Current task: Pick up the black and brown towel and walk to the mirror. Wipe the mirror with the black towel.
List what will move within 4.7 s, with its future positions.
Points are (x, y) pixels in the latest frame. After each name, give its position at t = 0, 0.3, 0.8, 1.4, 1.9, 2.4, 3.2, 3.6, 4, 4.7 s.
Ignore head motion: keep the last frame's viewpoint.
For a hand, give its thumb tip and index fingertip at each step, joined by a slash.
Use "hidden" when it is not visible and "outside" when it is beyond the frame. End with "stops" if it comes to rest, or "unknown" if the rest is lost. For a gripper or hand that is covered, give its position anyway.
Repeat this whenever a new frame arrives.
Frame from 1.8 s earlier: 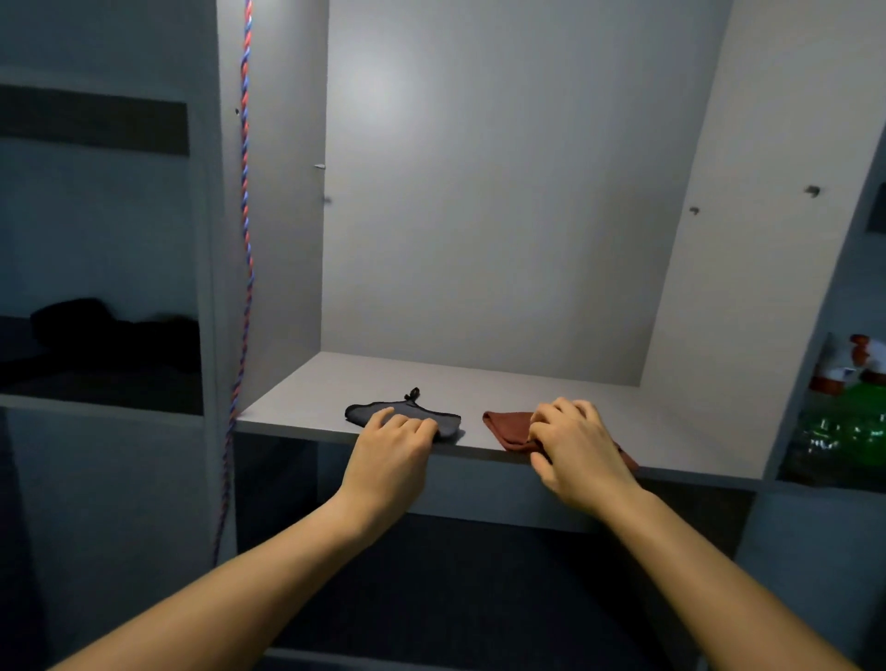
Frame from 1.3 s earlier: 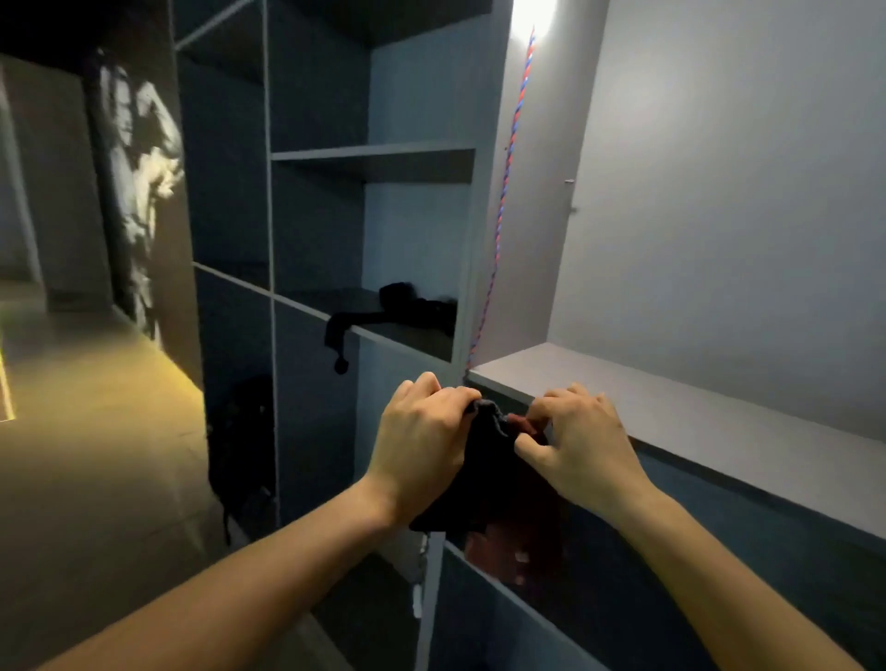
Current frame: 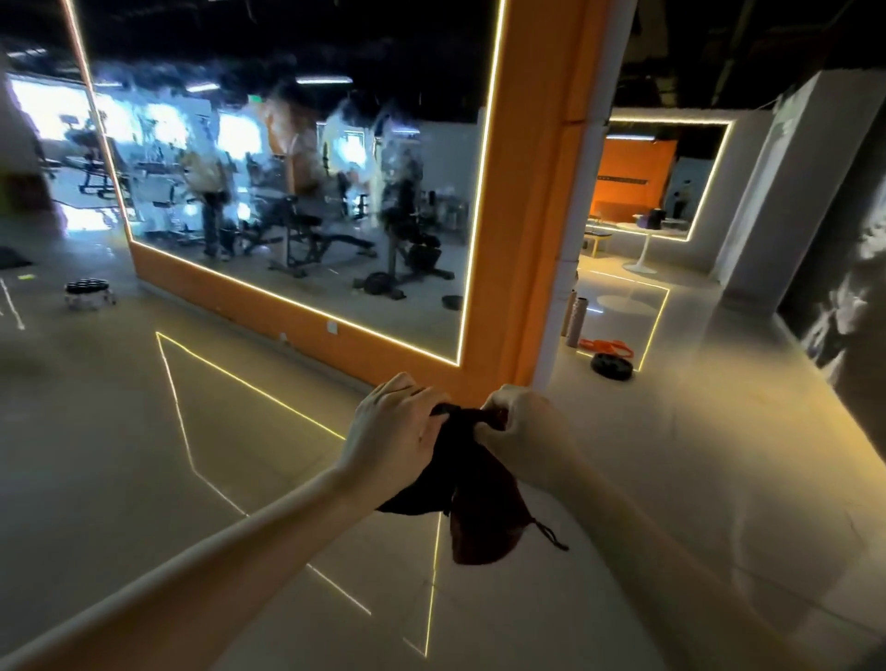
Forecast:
black towel: (429, 470) (401, 375) (371, 321) (363, 305) (370, 295) (365, 256) (375, 202) (396, 170) (413, 134) (387, 126)
brown towel: (487, 501) (445, 416) (414, 378) (390, 391) (382, 401) (382, 401) hidden hidden hidden hidden
left hand: (438, 414)/(446, 405) (396, 348)/(409, 345) (366, 308)/(374, 305) (361, 302)/(366, 303) (368, 300)/(373, 298) (365, 253)/(370, 247) (371, 190)/(375, 185) (386, 157)/(383, 153) (400, 119)/(397, 120) (373, 127)/(371, 115)
right hand: (470, 426)/(476, 429) (435, 355)/(435, 353) (410, 328)/(406, 327) (386, 336)/(386, 333) (406, 339)/(408, 340) (374, 253)/(372, 258) (378, 189)/(379, 190) (395, 156)/(392, 154) (412, 121)/(412, 119) (380, 135)/(379, 121)

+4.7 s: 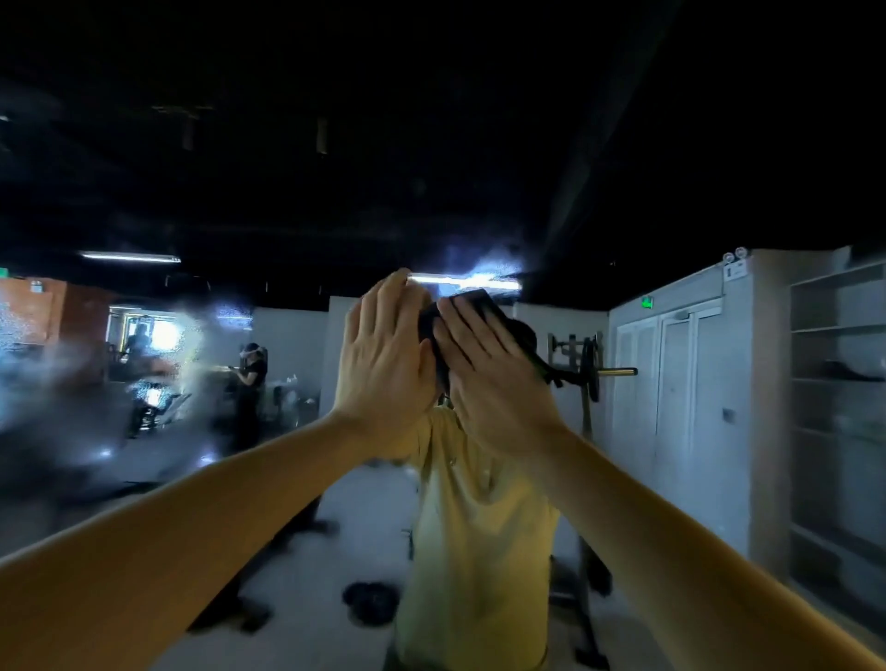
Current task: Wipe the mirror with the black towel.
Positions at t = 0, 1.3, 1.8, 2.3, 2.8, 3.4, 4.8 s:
black towel: (464, 332) (442, 381) (609, 388) (686, 460) (486, 559) (482, 618) outside
left hand: (423, 338)/(416, 293) (395, 394)/(385, 334) (440, 437)/(400, 372) (456, 491)/(407, 420) (423, 522)/(400, 450) (439, 554)/(404, 480) outside/(361, 592)
right hand: (451, 367)/(445, 315) (406, 410)/(396, 355) (571, 399)/(609, 353) (658, 464)/(686, 412) (472, 597)/(456, 534) (443, 661)/(437, 584) outside

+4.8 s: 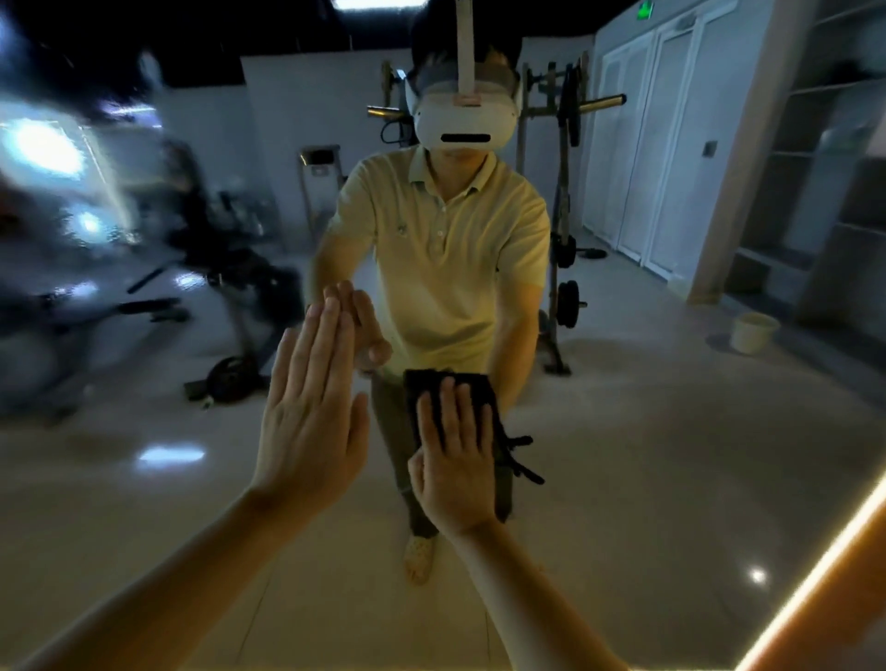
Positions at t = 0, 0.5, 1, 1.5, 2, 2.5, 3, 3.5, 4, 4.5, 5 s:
black towel: (454, 412) (469, 272) (346, 253) (277, 371) (209, 230) outside outside outside outside outside outside
left hand: (355, 383)/(335, 312) (266, 376)/(230, 306) (202, 374)/(147, 296) (131, 337)/(95, 250) (143, 315)/(87, 214) (72, 136)/outside outside (80, 30)/outside (91, 29)/outside outside outside
right hand: (420, 438)/(429, 383) (429, 294)/(461, 231) (326, 285)/(299, 222) (263, 397)/(228, 382) (199, 279)/(154, 199) outside outside (114, 2)/outside outside outside outside

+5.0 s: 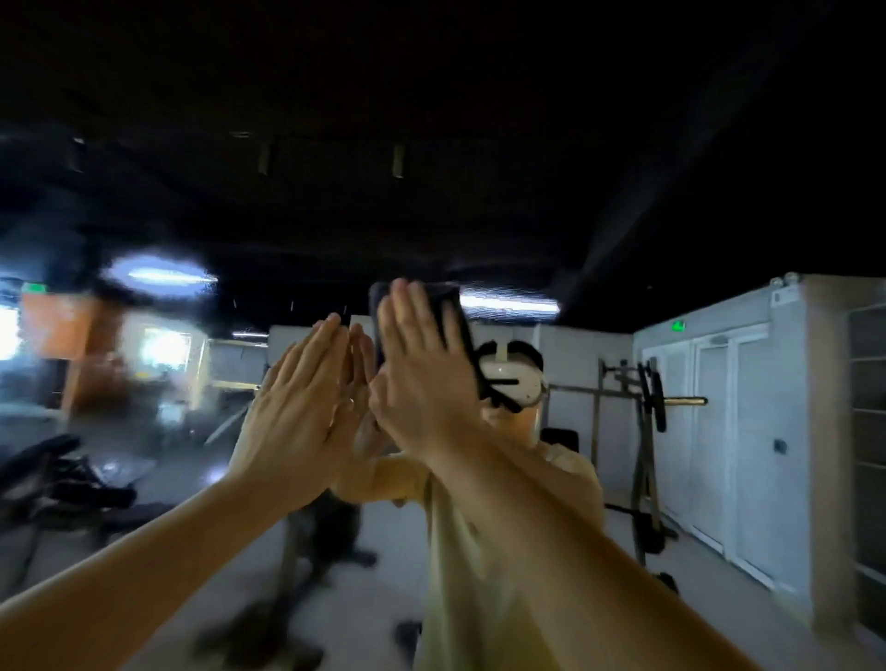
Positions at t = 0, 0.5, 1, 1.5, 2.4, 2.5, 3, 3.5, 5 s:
black towel: (419, 329) (666, 361) (416, 487) (370, 453) (362, 550) (414, 563) (403, 569) (646, 623) outside
left hand: (353, 391)/(340, 325) (387, 408)/(342, 339) (330, 450)/(323, 385) (307, 454)/(311, 400) (296, 524)/(293, 453) (303, 526)/(294, 453) (330, 530)/(298, 453) (339, 526)/(298, 455) (288, 642)/(266, 562)
right hand: (379, 359)/(390, 297) (636, 364)/(685, 315) (392, 523)/(387, 450) (328, 480)/(343, 418) (316, 581)/(310, 519) (371, 589)/(372, 522) (359, 594)/(376, 522) (617, 622)/(682, 575) outside

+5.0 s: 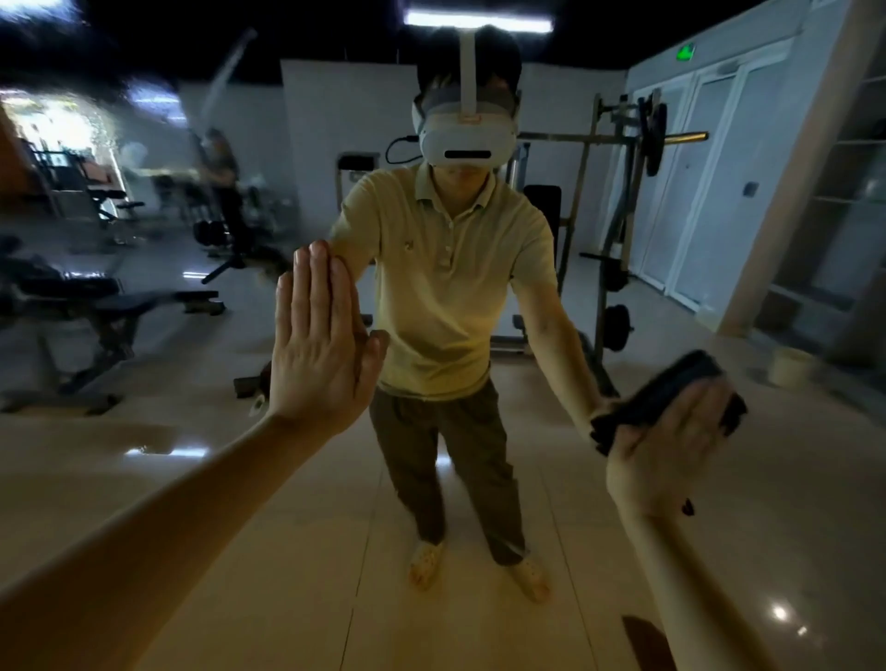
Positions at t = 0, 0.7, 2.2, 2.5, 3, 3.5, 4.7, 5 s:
black towel: (669, 405) (580, 488) (304, 248) outside (244, 13) (130, 44) outside (19, 29)
left hand: (377, 324)/(330, 258) (400, 464)/(353, 388) (206, 348)/(168, 257) (146, 234)/(102, 147) (12, 23)/outside outside outside outside
right hand: (639, 406)/(707, 379) (551, 510)/(576, 466) (271, 284)/(221, 220) (478, 33)/outside (207, 67)/outside (84, 96)/outside outside outside

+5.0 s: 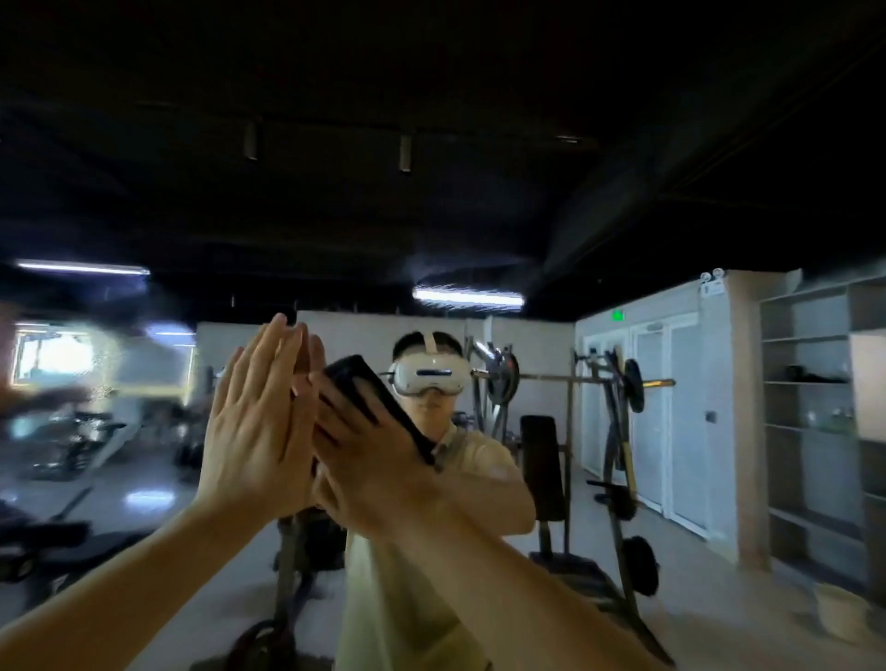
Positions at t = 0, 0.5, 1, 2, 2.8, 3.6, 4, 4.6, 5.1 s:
black towel: (364, 412) (621, 425) (464, 499) (586, 566) outside outside outside outside outside
left hand: (303, 385)/(291, 327) (370, 429)/(307, 359) (284, 502)/(260, 431) (293, 599)/(242, 530) outside/(232, 625) outside/(232, 630) stops
right hand: (318, 455)/(302, 391) (596, 430)/(641, 385) (424, 532)/(427, 464) (562, 596)/(588, 529) outside/(469, 631) outside outside outside outside

